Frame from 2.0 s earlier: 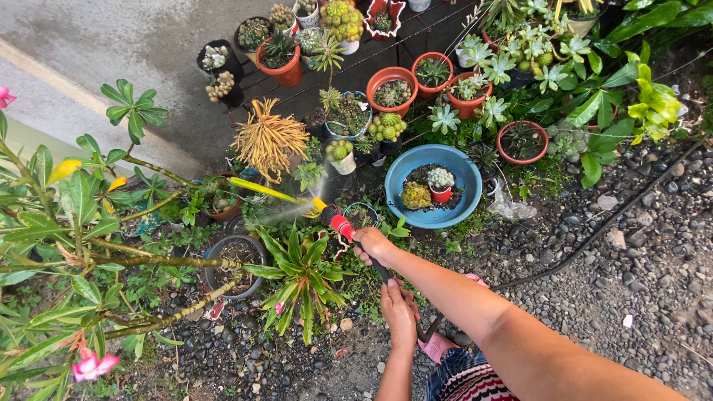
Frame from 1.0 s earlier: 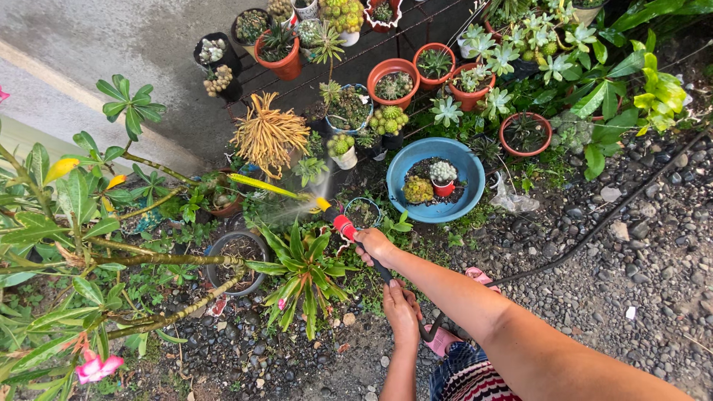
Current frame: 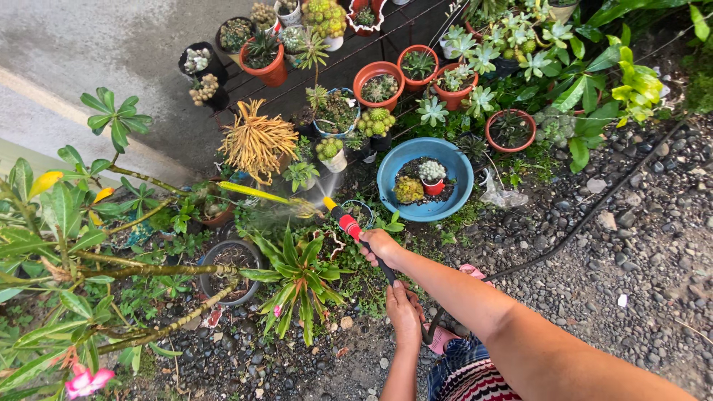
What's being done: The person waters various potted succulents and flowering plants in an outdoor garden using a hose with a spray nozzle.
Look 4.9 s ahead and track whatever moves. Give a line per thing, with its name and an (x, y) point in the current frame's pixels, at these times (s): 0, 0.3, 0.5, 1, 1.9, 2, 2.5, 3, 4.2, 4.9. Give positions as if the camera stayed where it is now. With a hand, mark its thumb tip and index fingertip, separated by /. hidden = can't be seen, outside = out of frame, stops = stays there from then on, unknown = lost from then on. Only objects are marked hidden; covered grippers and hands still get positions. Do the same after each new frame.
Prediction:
black garden hose with red and yellow spray nozzle: (350, 226) (357, 221) (374, 213) (381, 200) (400, 190) (401, 190) (422, 179) (425, 183) (407, 183) (416, 228)
left hand: (395, 281)/(407, 287) (405, 276)/(418, 282) (415, 275)/(428, 282) (428, 263)/(439, 268) (447, 257)/(458, 262) (451, 255)/(463, 262) (469, 247)/(480, 254) (472, 250)/(485, 257) (448, 256)/(460, 260) (453, 286)/(463, 294)
right hand: (361, 235)/(359, 243) (369, 229)/(369, 238) (384, 225)/(382, 232) (392, 210)/(392, 218) (411, 202)/(407, 210) (413, 201)/(411, 209) (431, 190)/(431, 198) (434, 195)/(434, 201) (417, 199)/(414, 203) (423, 239)/(422, 246)

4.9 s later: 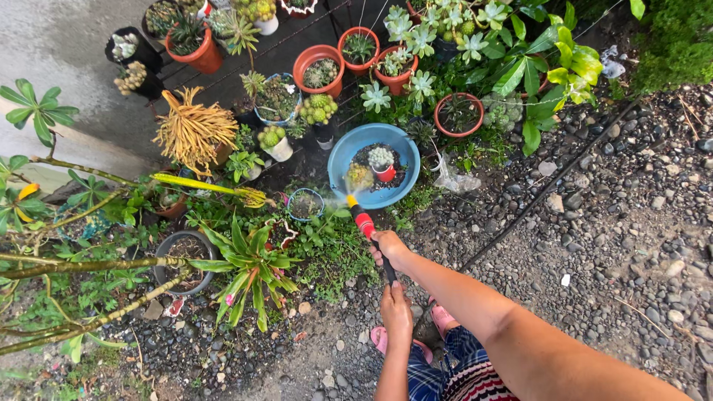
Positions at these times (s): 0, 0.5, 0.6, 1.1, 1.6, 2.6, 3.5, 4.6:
black garden hose with red and yellow spray nozzle: (364, 224) (352, 238) (358, 235) (323, 248) (308, 268) (354, 256) (293, 287) (144, 329)
left hand: (394, 283)/(405, 291) (387, 296)/(398, 303) (388, 296)/(399, 303) (372, 302)/(385, 304) (371, 301)/(384, 302) (410, 291)/(423, 293) (370, 307)/(383, 303) (270, 299)/(264, 284)
right hand: (373, 234)/(371, 241) (363, 248)/(361, 255) (366, 245)/(365, 251) (335, 258)/(334, 264) (322, 274)/(323, 278) (363, 263)/(367, 268) (312, 290)/(316, 294) (212, 306)/(202, 310)

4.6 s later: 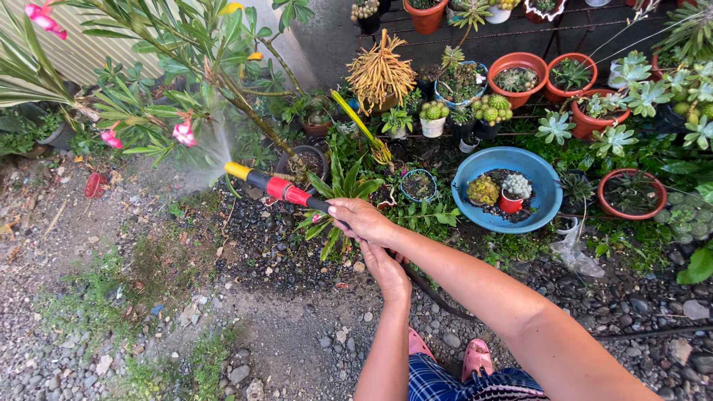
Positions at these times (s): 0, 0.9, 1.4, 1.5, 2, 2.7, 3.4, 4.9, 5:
black garden hose with red and yellow spray nozzle: (284, 190) (395, 179) (410, 236) (410, 249) (365, 273) (260, 250) (230, 222) (318, 172) (336, 171)
left hand: (368, 237)/(370, 223) (433, 247)/(443, 242) (442, 300)/(446, 292) (439, 314)/(448, 323) (377, 342)/(386, 353) (279, 321)/(291, 326) (229, 281)/(238, 286) (298, 238)/(307, 253) (304, 250)/(309, 262)
right hand: (331, 210)/(320, 207) (416, 209)/(410, 210) (427, 262)/(425, 270) (425, 274)/(419, 278) (373, 285)/(371, 291) (270, 266)/(270, 271) (233, 235)/(233, 239) (382, 380)/(399, 383) (378, 387)/(396, 395)

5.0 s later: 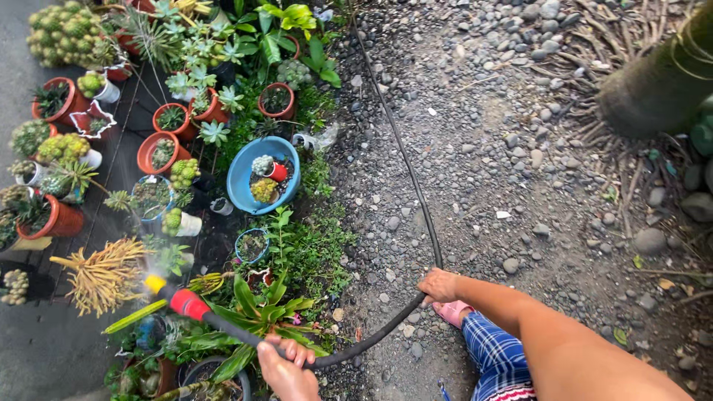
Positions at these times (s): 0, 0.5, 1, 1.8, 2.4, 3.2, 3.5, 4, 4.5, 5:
black garden hose with red and yellow spray nozzle: (188, 304) (244, 256) (202, 350) outside outside outside outside outside outside outside
left hand: (260, 345)/(276, 341) (257, 337)/(272, 342) outside outside outside outside outside outside outside outside
right hand: (421, 307)/(425, 290) outside outside outside outside outside outside outside outside outside

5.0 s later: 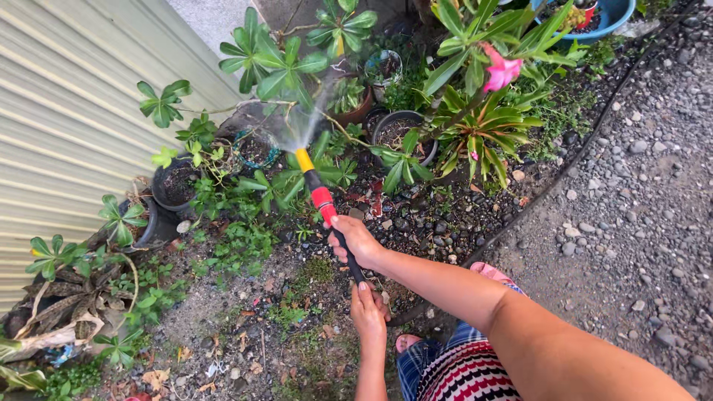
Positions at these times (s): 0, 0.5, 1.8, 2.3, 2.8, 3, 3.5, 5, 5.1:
black garden hose with red and yellow spray nozzle: (323, 202) (295, 248) (340, 192) (275, 246) (274, 236) (306, 234) (324, 214) (333, 243) (329, 251)
left hand: (360, 284)/(373, 289) (344, 320)/(359, 322) (321, 281)/(329, 292) (235, 331)/(243, 342) (265, 314)/(272, 324) (301, 313)/(308, 319) (331, 304)/(343, 304) (316, 316)/(321, 320) (314, 322)/(317, 327)
right hand: (334, 218)/(328, 227) (307, 262)/(306, 271) (349, 382)/(362, 377) outside (315, 353)/(312, 341) (321, 282)/(311, 287) (325, 256)/(317, 253) (328, 267)/(321, 270) (326, 275)/(318, 279)

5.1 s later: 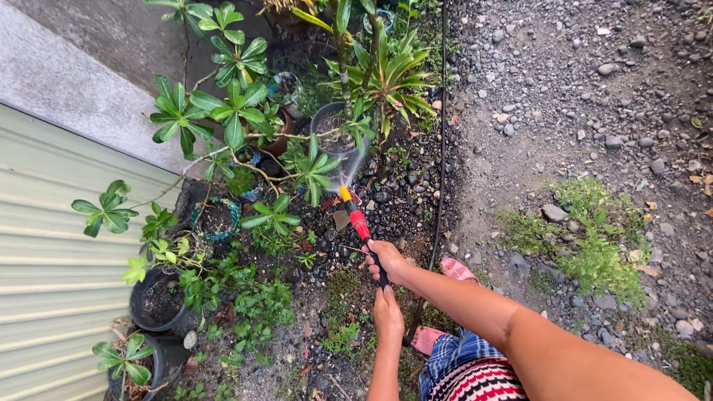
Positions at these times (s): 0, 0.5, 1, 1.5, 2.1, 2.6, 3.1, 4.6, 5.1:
black garden hose with red and yellow spray nozzle: (359, 223) (350, 240) (355, 239) (322, 245) (300, 233) (301, 236) (304, 261) (344, 201) (328, 208)
left hand: (388, 286)/(391, 292) (387, 299)/(391, 304) (388, 300)/(390, 300) (368, 304)/(379, 308) (352, 294)/(365, 298) (354, 294)/(368, 296) (360, 311)/(374, 312) (376, 263)/(387, 271) (371, 268)/(385, 276)
right hand: (370, 242)/(365, 252) (365, 256)/(360, 267) (368, 257)/(363, 267) (338, 264)/(334, 272) (319, 255)/(314, 262) (320, 259)/(317, 263) (320, 279)/(319, 284) (351, 215)/(350, 220) (340, 224)/(340, 227)

